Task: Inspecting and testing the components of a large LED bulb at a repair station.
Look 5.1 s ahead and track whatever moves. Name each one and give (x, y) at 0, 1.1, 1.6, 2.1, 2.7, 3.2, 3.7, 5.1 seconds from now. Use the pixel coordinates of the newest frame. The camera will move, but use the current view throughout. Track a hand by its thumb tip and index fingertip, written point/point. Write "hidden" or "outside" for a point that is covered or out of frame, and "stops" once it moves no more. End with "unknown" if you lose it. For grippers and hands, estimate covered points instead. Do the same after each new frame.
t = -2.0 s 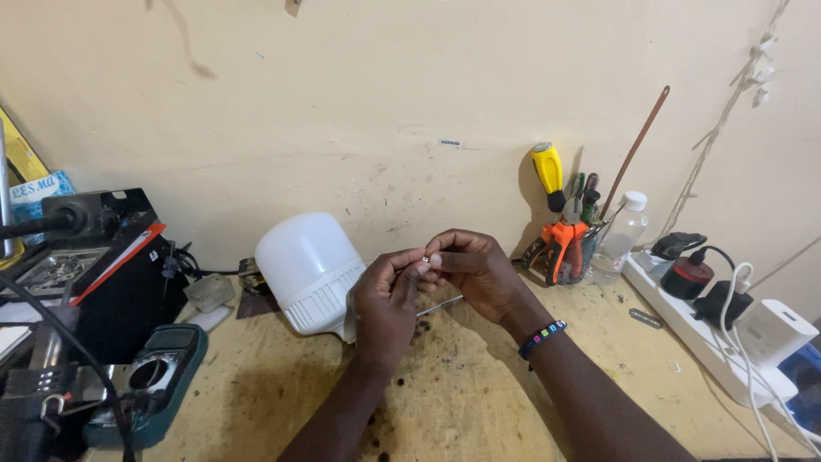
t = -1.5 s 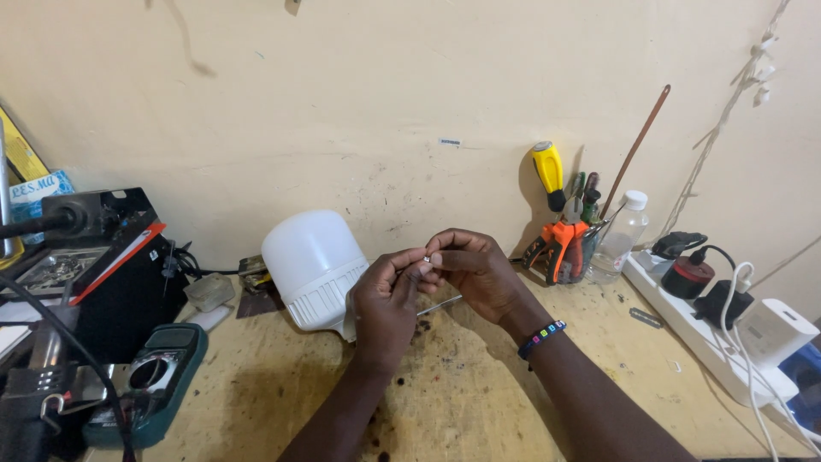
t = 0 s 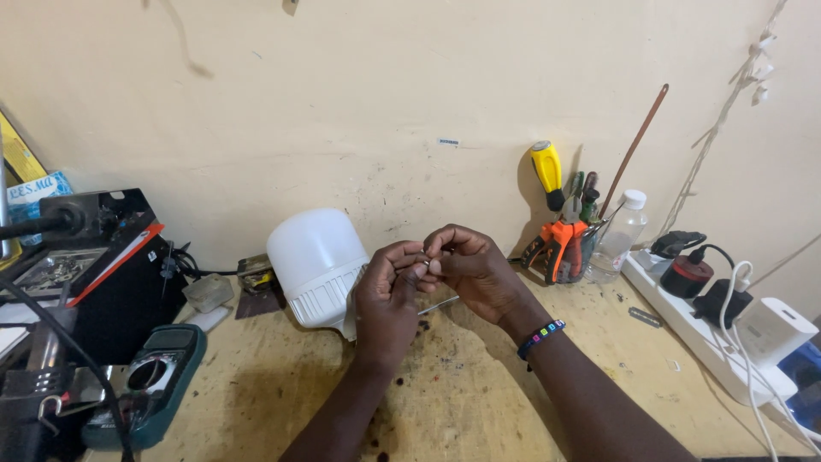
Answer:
large white LED bulb: (319, 271) (319, 271) (319, 271) (309, 275) (297, 248) (315, 240) (317, 243) (323, 245)
small green circuit board: hidden hidden hidden (331, 346) (363, 310) (378, 299) (394, 290) (393, 307)
left hand: (414, 263)/(417, 244) (413, 263)/(417, 244) (425, 269)/(426, 250) (289, 230)/(261, 226) (255, 224)/(279, 239) (251, 236)/(295, 228) (254, 239)/(292, 226) (251, 242)/(304, 224)
right hand: (429, 263)/(429, 252) (424, 266)/(424, 255) (436, 247)/(437, 241) (399, 290)/(397, 283) (371, 287)/(369, 288) (379, 304)/(384, 295) (401, 296)/(393, 277) (403, 308)/(383, 292)

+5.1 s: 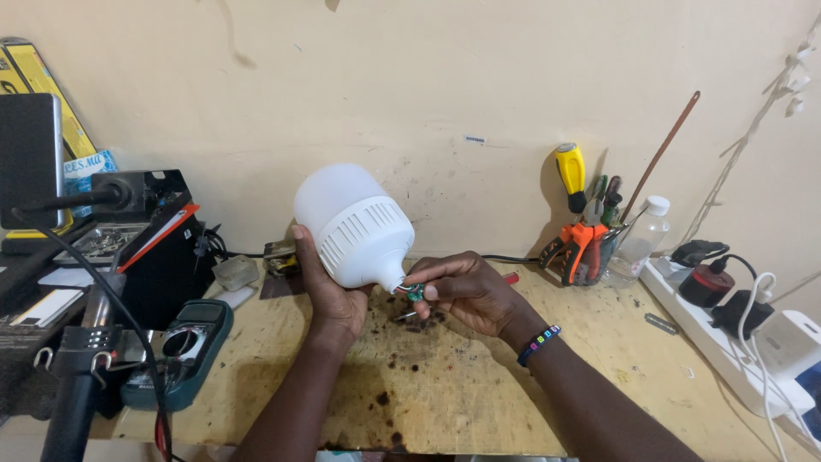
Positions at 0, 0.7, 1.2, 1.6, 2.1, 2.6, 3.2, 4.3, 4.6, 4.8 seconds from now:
large white LED bulb: (355, 227) (355, 227) (354, 227) (354, 227) (353, 226) (354, 227) (359, 234) (354, 262) stops
left hand: (289, 221)/(334, 209) (290, 221)/(336, 208) (288, 221)/(335, 208) (288, 222)/(335, 209) (290, 223)/(336, 210) (289, 221)/(335, 208) (306, 215)/(323, 219) (332, 263)/(296, 265) (409, 302)/(405, 278) (431, 307)/(426, 275)

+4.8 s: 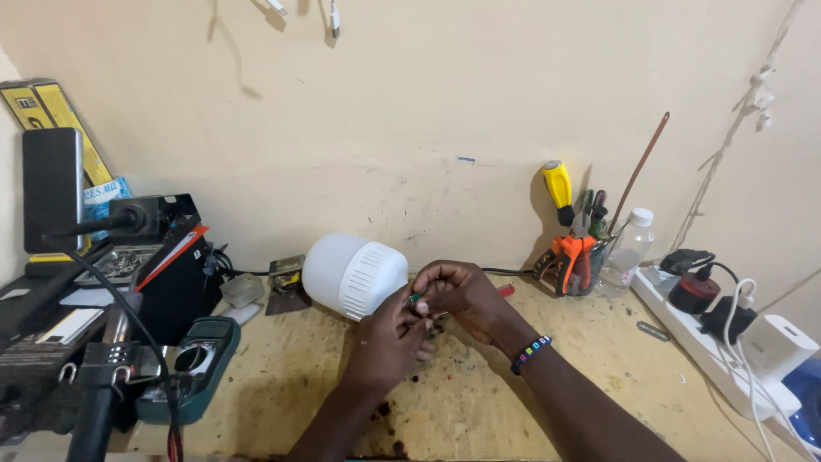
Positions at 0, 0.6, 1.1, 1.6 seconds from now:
left hand: (430, 318)/(425, 287) (417, 313)/(413, 292) (410, 311)/(408, 287) (422, 321)/(419, 290)

